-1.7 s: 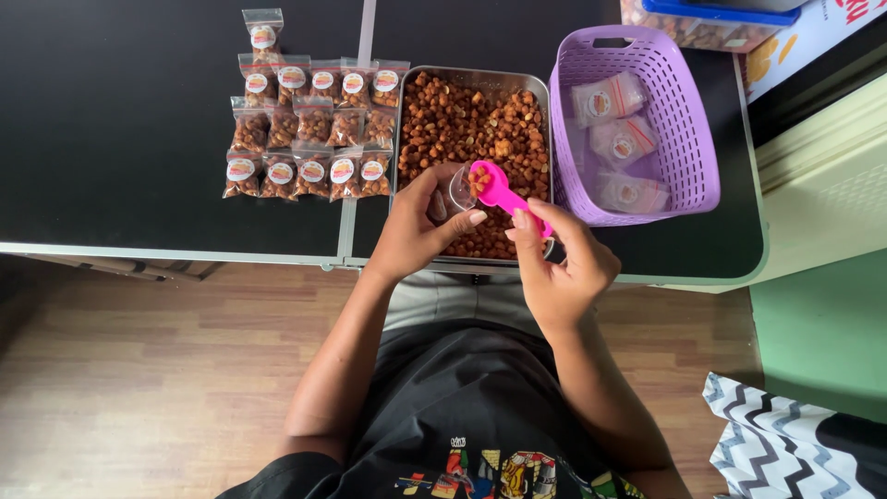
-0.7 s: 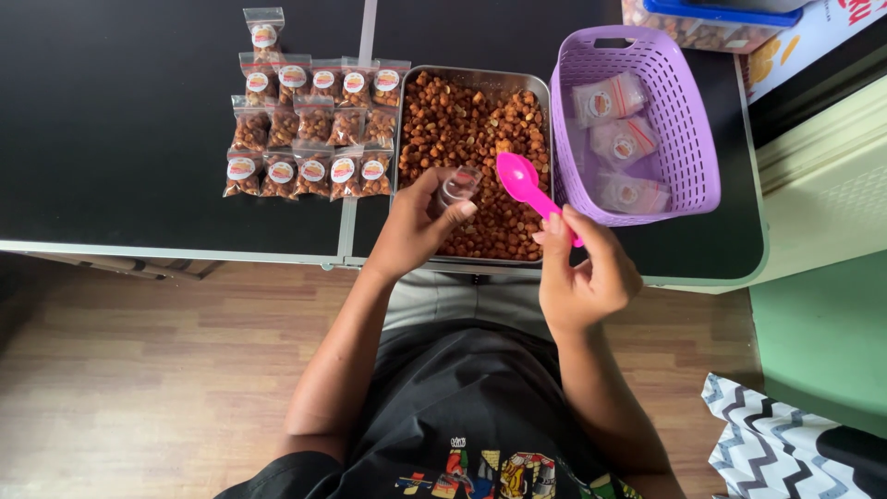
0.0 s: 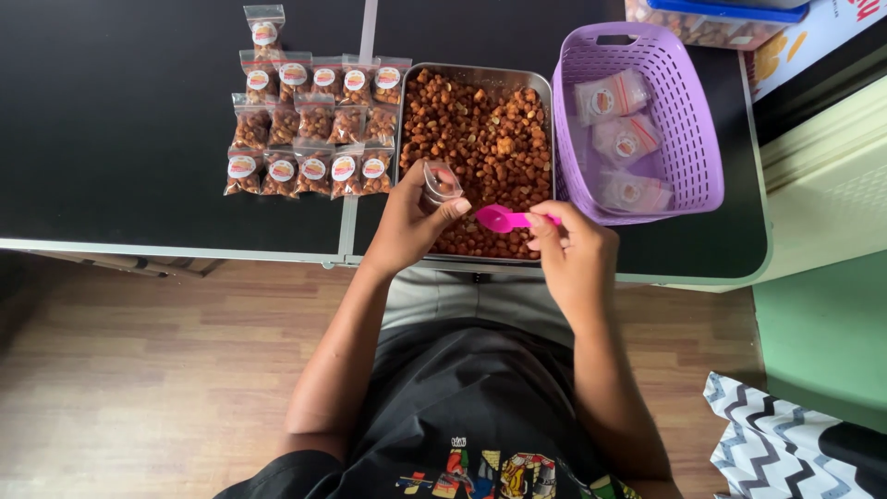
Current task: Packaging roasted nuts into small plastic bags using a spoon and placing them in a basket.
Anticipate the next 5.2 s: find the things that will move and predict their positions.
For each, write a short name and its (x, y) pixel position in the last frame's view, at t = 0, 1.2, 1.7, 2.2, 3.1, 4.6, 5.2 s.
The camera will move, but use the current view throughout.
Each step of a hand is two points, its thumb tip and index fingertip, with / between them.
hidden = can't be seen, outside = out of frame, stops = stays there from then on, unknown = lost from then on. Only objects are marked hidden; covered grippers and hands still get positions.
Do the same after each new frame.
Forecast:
pink plastic spoon: (513, 219) (489, 229) (485, 231) (501, 217) (524, 186) (540, 182) (518, 197)
left hand: (468, 201)/(455, 184) (461, 194)/(449, 165) (464, 193)/(452, 167) (465, 195)/(451, 168) (482, 214)/(473, 175) (472, 206)/(465, 177) (463, 200)/(462, 179)
right hand: (535, 213)/(535, 211) (509, 216)/(507, 218) (511, 214)/(507, 217) (536, 203)/(535, 202) (568, 189)/(571, 182) (571, 207)/(575, 200) (545, 208)/(546, 201)

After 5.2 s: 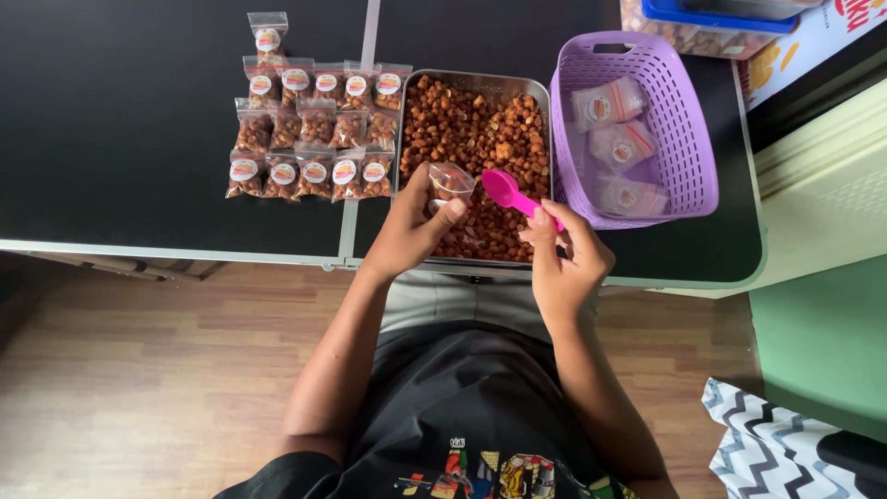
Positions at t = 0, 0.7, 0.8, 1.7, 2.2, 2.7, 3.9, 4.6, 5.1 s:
pink plastic spoon: (517, 200) (489, 216) (489, 216) (490, 224) (496, 227) (496, 234) (499, 229) (504, 234) (505, 234)
small labeled zip bag of nuts: (448, 187) (452, 200) (452, 200) (440, 192) (433, 191) (463, 214) (471, 223) stops
left hand: (462, 203)/(462, 182) (467, 200)/(475, 194) (467, 198)/(477, 193) (459, 195)/(463, 178) (446, 194)/(448, 190) (469, 213)/(475, 214) (481, 224)/(482, 216) stops
right hand: (543, 210)/(544, 203) (507, 213)/(504, 212) (507, 214)/(505, 213) (514, 221)/(517, 218) (516, 229)/(526, 228) (472, 228)/(481, 213) (480, 231)/(485, 222) stops

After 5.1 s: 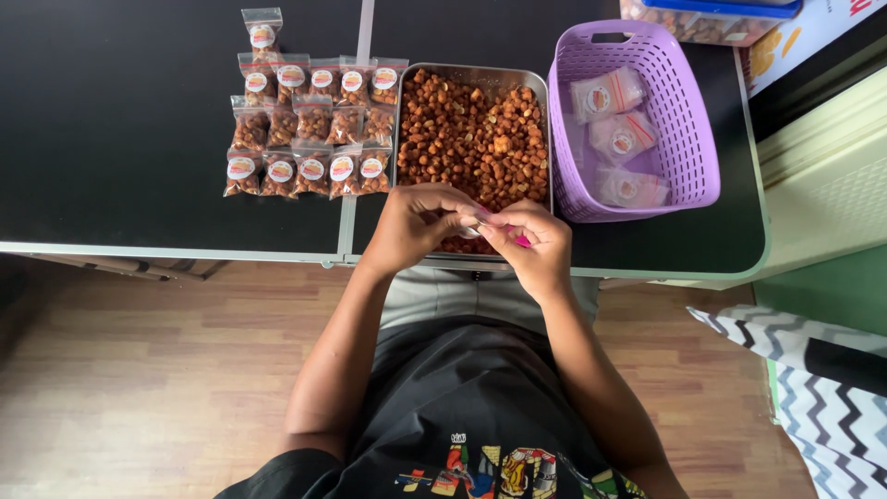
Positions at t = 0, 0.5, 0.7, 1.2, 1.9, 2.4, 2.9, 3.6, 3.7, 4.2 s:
left hand: (482, 215)/(482, 206) (486, 220)/(486, 207) (487, 221)/(486, 207) (484, 225)/(485, 212) (481, 222)/(481, 221) (481, 220)/(485, 220) (484, 225)/(488, 221) (492, 250)/(491, 211) (490, 246)/(489, 209) (489, 242)/(488, 202)
right hand: (481, 230)/(489, 218) (484, 229)/(491, 223) (484, 230)/(490, 223) (481, 229)/(486, 219) (474, 233)/(479, 222) (478, 228)/(482, 225) (477, 230)/(481, 229) (490, 222)/(493, 212) (491, 221)/(494, 209) (494, 216)/(496, 211)

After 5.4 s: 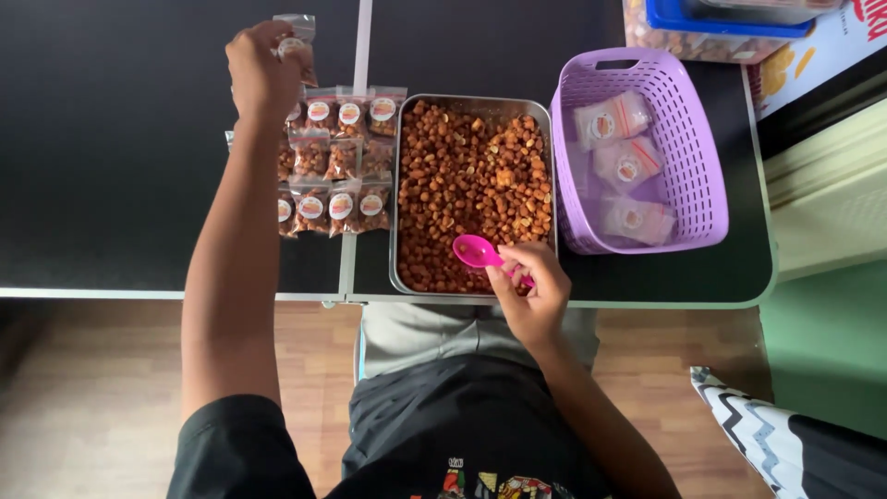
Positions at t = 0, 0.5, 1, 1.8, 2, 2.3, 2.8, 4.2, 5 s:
pink plastic spoon: (492, 259) (492, 235) (494, 236) (495, 253) stops
small labeled zip bag of nuts: (292, 49) (307, 41) (310, 53) (304, 61) stops
empty labeled zip bag: hidden hidden hidden hidden hidden hidden hidden (543, 144) (483, 213)
empty labeled zip bag: hidden hidden hidden hidden hidden hidden hidden (542, 145) (487, 211)
left hand: (299, 58)/(297, 32) (306, 53)/(304, 40) (311, 53)/(289, 46) (348, 56)/(314, 18) (381, 104)/(360, 66) (463, 190)/(448, 149) (481, 208)/(467, 164) (467, 206)/(476, 185) (483, 222)/(474, 193)
right hand: (494, 266)/(502, 253) (489, 248)/(496, 233) (488, 250)/(493, 236) (501, 269)/(505, 254) (596, 227)/(601, 221) (617, 167)/(624, 151) (604, 132)/(614, 134) (557, 167)/(557, 156) (495, 219)/(519, 188)

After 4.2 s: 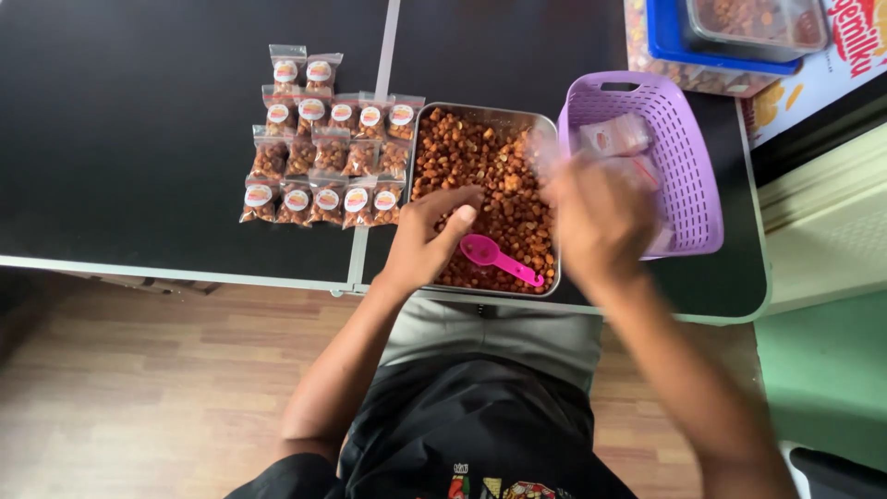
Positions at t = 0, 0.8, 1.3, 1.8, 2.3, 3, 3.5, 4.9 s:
empty labeled zip bag: (546, 155) (487, 221) (479, 221) (476, 222) (484, 235) (483, 240) (481, 249) (485, 261)
empty labeled zip bag: (546, 155) (492, 218) (636, 122) (622, 128) (619, 135) stops
left hand: (473, 212)/(482, 193) (487, 229)/(479, 202) (472, 217)/(480, 213) (463, 217)/(474, 191) (472, 232)/(489, 203) (483, 238)/(491, 207) (496, 276)/(500, 220) (508, 291)/(505, 235)
right hand: (559, 176)/(559, 167) (499, 227)/(521, 199) (625, 124)/(645, 111) (632, 134)/(662, 112) (532, 202)/(528, 190) (503, 242)/(502, 236) (497, 246)/(498, 249) (481, 300)/(488, 268)

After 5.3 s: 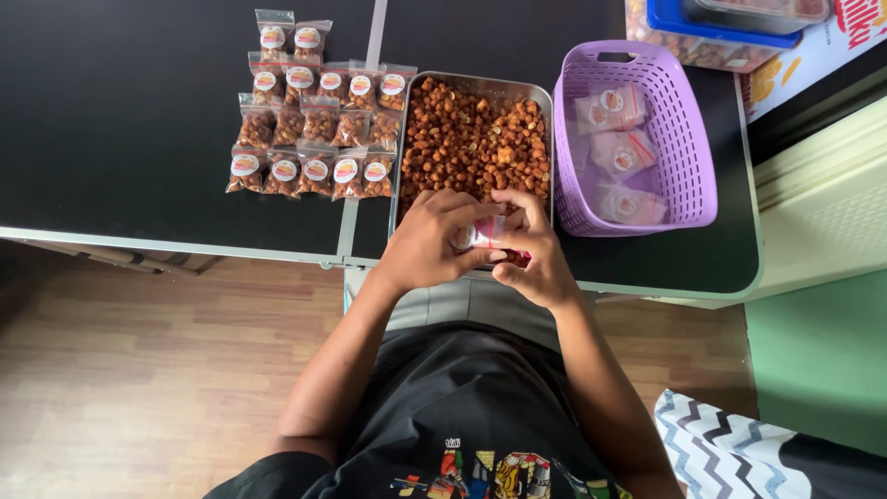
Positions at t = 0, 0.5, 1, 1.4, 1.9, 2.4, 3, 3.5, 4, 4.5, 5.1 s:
pink plastic spoon: (502, 247) (502, 247) (502, 247) (502, 247) (502, 247) (502, 247) (496, 234) (509, 231) (528, 221) (512, 206) (491, 209)
empty labeled zip bag: (478, 231) (478, 230) (476, 224) (474, 226) (473, 224) (472, 222) (460, 198) (451, 192) (442, 186) (430, 178) (429, 178)
left hand: (500, 257)/(499, 208) (500, 255)/(499, 206) (498, 248)/(493, 206) (499, 250)/(494, 210) (500, 252)/(491, 206) (500, 242)/(478, 216) (482, 212)/(467, 176) (476, 203)/(457, 170) (468, 196)/(444, 162) (452, 187)/(429, 156) (452, 188)/(429, 156)
right hand: (489, 275)/(481, 243) (479, 275)/(486, 219) (495, 261)/(491, 234) (491, 262)/(490, 220) (491, 266)/(489, 229) (501, 250)/(501, 207) (504, 243)/(520, 233) (514, 236)/(519, 236) (546, 217)/(542, 217) (528, 204)/(532, 196) (498, 201)/(498, 200)

